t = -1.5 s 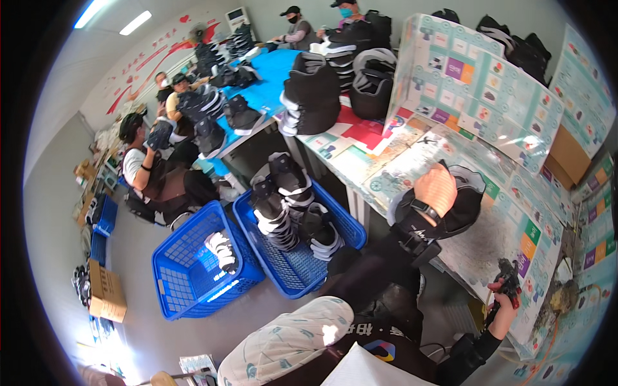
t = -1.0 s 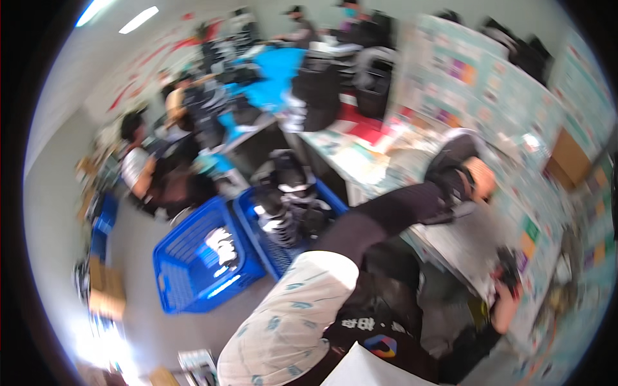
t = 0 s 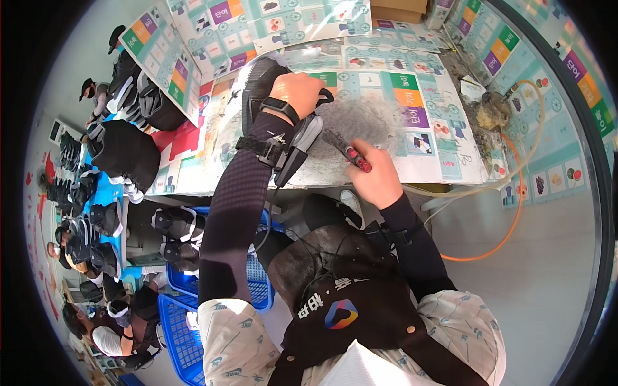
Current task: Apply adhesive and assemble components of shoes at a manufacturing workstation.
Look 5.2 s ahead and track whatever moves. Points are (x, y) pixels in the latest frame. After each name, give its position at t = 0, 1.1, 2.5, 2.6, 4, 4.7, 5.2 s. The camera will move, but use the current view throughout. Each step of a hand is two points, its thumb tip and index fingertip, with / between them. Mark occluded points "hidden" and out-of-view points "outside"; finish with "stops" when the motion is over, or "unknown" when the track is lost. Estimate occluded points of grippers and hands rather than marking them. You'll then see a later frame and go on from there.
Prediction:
black and grey shoe upper: (263, 85) (264, 89) (296, 99) (297, 100) (279, 141) (257, 172) (273, 174)
red-handled glue spray gun: (346, 150) (341, 150) (358, 150) (362, 149) (415, 122) (400, 137) (400, 137)
left hand: (324, 95)/(318, 89) (304, 116)/(305, 93) (305, 143)/(295, 132) (305, 145)/(296, 135) (242, 130)/(234, 130) (229, 170)/(224, 167) (228, 178)/(221, 170)
right hand: (354, 166)/(351, 156) (351, 158)/(348, 150) (362, 167)/(358, 156) (364, 166)/(362, 155) (420, 136)/(422, 115) (346, 127)/(335, 131) (329, 122)/(319, 139)

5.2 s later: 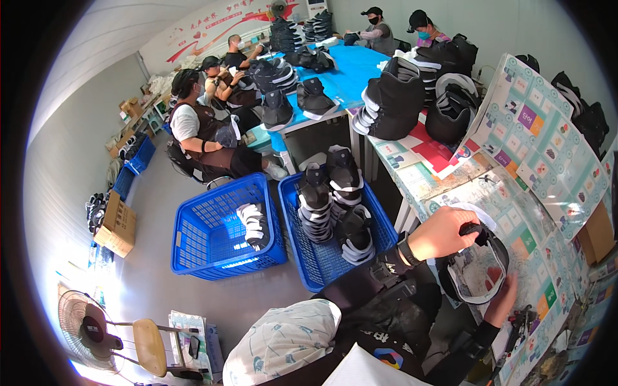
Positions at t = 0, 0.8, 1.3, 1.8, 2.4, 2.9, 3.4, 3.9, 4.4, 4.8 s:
black and grey shoe upper: (473, 259) (487, 240) (489, 238) (488, 238) (490, 239) (497, 235) stops
red-handled glue spray gun: (522, 322) (523, 317) (523, 316) (536, 320) (523, 320) (522, 319) (518, 316) stops
left hand: (476, 235)/(476, 226) (498, 219)/(488, 214) (495, 214)/(484, 211) (494, 212)/(483, 212) (494, 213)/(483, 216) (502, 204)/(491, 206) (501, 211)/(490, 221) stops
right hand: (514, 271)/(499, 271) (513, 331)/(528, 323) (513, 328)/(529, 322) (530, 329)/(536, 326) (511, 332)/(518, 320) (513, 329)/(517, 318) (510, 324)/(515, 313) (507, 323)/(512, 313) stops

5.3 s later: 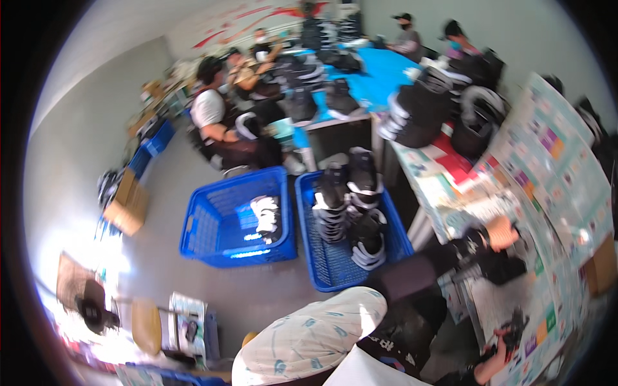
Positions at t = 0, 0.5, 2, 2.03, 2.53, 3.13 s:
left hand: (513, 233)/(504, 242) (517, 226)/(514, 226) (514, 232)/(502, 243) stops
right hand: (504, 335)/(509, 327) (496, 293)/(500, 283) (504, 341)/(509, 334) (504, 340)/(509, 334) (498, 334)/(499, 332) (500, 333)/(498, 329)

